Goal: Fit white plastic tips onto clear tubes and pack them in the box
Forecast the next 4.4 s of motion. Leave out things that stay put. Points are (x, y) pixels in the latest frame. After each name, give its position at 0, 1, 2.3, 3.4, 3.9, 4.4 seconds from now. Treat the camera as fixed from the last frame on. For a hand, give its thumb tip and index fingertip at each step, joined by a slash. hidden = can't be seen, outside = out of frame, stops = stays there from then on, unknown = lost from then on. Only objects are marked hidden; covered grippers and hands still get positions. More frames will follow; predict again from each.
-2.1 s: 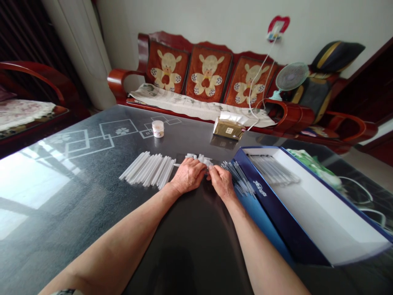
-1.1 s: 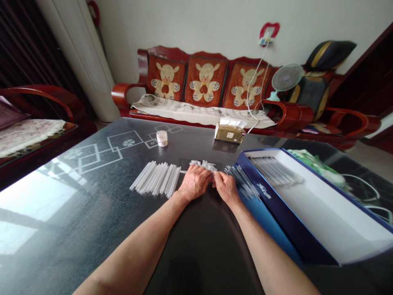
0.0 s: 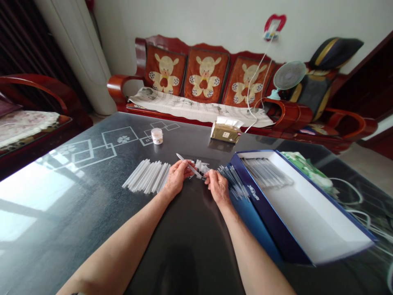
clear plastic pen tube: (189, 166) (193, 173) (194, 176) (201, 180) (266, 168) hidden
translucent white pen cap: hidden (211, 171) (204, 174) (210, 181) hidden hidden
left hand: (188, 159)/(190, 163) (200, 174)/(204, 166) (200, 177)/(198, 180) (204, 182)/(204, 169) (187, 166)/(190, 159) (196, 175)/(201, 169)
right hand: (212, 169)/(206, 174) (214, 168)/(215, 164) (206, 171)/(207, 169) (212, 180)/(207, 181) (270, 171)/(268, 172) (252, 161)/(250, 158)

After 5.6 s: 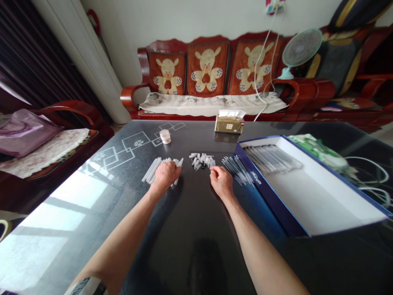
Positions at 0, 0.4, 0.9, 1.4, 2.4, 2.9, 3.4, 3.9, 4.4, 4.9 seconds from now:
clear plastic pen tube: (177, 170) (198, 169) (202, 167) (201, 167) (198, 168) (195, 168) (195, 169) (194, 170) (195, 166) (193, 166)
thin pen refill: hidden hidden hidden hidden (230, 162) (224, 160) (220, 160) (223, 158) hidden hidden
left hand: (177, 168)/(175, 170) (194, 168)/(199, 161) (206, 166)/(210, 161) (207, 165)/(211, 159) (207, 165)/(210, 159) (209, 166)/(210, 162) (210, 166)/(211, 163) (209, 167)/(208, 169) (206, 165)/(209, 159) (203, 163)/(206, 158)
right hand: (214, 171)/(209, 170) (214, 171)/(210, 169) (214, 170)/(210, 168) (218, 169)/(216, 166) (220, 158)/(221, 155) (220, 157)/(215, 161) (213, 160)/(208, 157) (227, 155)/(228, 155) (221, 155)/(222, 157) (217, 165)/(211, 156)

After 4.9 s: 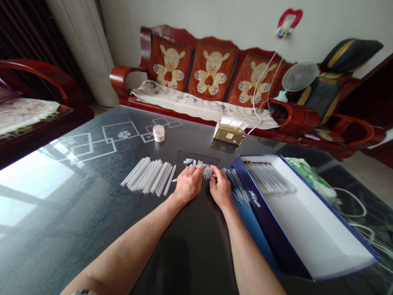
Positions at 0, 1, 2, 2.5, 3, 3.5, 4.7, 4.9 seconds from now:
small white plastic tip: hidden (198, 175) (208, 173) (207, 174) (207, 173) (208, 175) stops
left hand: (201, 173)/(204, 167) (189, 162)/(189, 151) (205, 174)/(205, 170) (204, 175)/(205, 172) (203, 174)/(205, 172) (205, 176)/(208, 172) stops
right hand: (214, 178)/(210, 167) (202, 179)/(199, 174) (211, 174)/(210, 169) (208, 174)/(206, 172) (208, 174)/(206, 171) (212, 172)/(208, 177) stops

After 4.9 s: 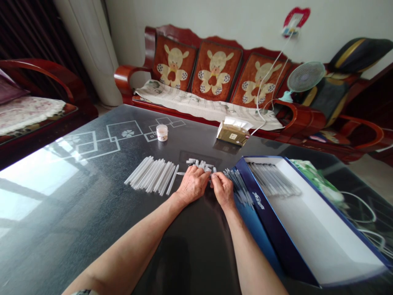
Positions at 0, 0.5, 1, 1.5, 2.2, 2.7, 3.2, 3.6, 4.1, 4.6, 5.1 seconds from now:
clear plastic pen tube: (195, 175) (195, 174) (201, 167) (192, 165) (196, 171) (199, 176) (201, 176) (198, 176) (199, 177) (201, 175) (209, 175)
small white plastic tip: (211, 177) (211, 177) (216, 174) (200, 180) hidden hidden hidden hidden hidden hidden hidden
translucent white pen cap: hidden hidden hidden hidden (211, 177) (219, 174) (214, 175) (210, 175) (211, 177) (212, 175) (219, 177)
left hand: (209, 178)/(211, 174) (209, 178)/(211, 175) (207, 173)/(207, 168) (194, 160)/(197, 162) (204, 171)/(205, 166) (208, 179)/(210, 174) (209, 179)/(209, 181) (207, 179)/(204, 183) (207, 179)/(204, 181) (208, 177)/(205, 173) (209, 178)/(208, 174)
right hand: (213, 174)/(212, 181) (213, 174)/(212, 184) (225, 169)/(216, 174) (216, 174)/(211, 178) (215, 181)/(211, 179) (222, 174)/(219, 173) (221, 173)/(216, 168) (217, 173)/(213, 172) (216, 173)/(213, 173) (214, 175)/(214, 173) (216, 179)/(213, 178)

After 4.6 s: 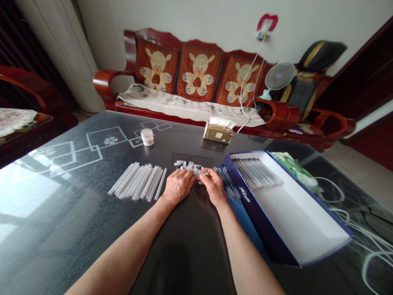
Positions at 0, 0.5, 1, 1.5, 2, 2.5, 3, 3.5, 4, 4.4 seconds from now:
clear plastic pen tube: (189, 176) (197, 175) (263, 170) (253, 172) hidden hidden hidden hidden hidden hidden
clear plastic pen tube: hidden hidden hidden hidden hidden (160, 182) (175, 183) (184, 181) (190, 180) (188, 180)
left hand: (195, 177)/(194, 174) (196, 179)/(196, 174) (185, 171)/(190, 165) (186, 174)/(190, 171) (168, 172)/(169, 172) (163, 182)/(165, 180) (173, 180)/(178, 178) (196, 182)/(193, 179) (200, 180)/(201, 173) (199, 179)/(200, 175)
right hand: (201, 175)/(201, 173) (204, 179)/(200, 178) (268, 173)/(266, 173) (260, 173)/(258, 175) (206, 195)/(202, 194) (205, 195)/(202, 195) (205, 194)/(203, 195) (206, 194)/(202, 194) (212, 191)/(207, 187) (219, 178)/(219, 178)

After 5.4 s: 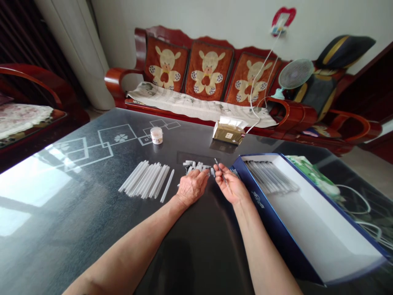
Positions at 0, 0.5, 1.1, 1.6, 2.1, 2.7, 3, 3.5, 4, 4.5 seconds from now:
clear plastic pen tube: (193, 179) (192, 179) (189, 180) (191, 178) (185, 174) (186, 174) (187, 174) (188, 175) stops
left hand: (207, 177)/(208, 171) (208, 177)/(207, 172) (204, 176)/(203, 177) (204, 176)/(208, 168) (195, 169)/(200, 161) (194, 169)/(199, 162) (197, 170)/(200, 162) (201, 174)/(204, 170) (203, 174)/(206, 169) (206, 176)/(208, 173)
right hand: (220, 174)/(221, 166) (222, 167)/(218, 167) (218, 169)/(214, 164) (219, 167)/(218, 167) (209, 175)/(204, 172) (211, 182)/(204, 177) (205, 178)/(202, 177) (210, 171)/(209, 169) (209, 172)/(208, 170) (212, 171)/(210, 176)

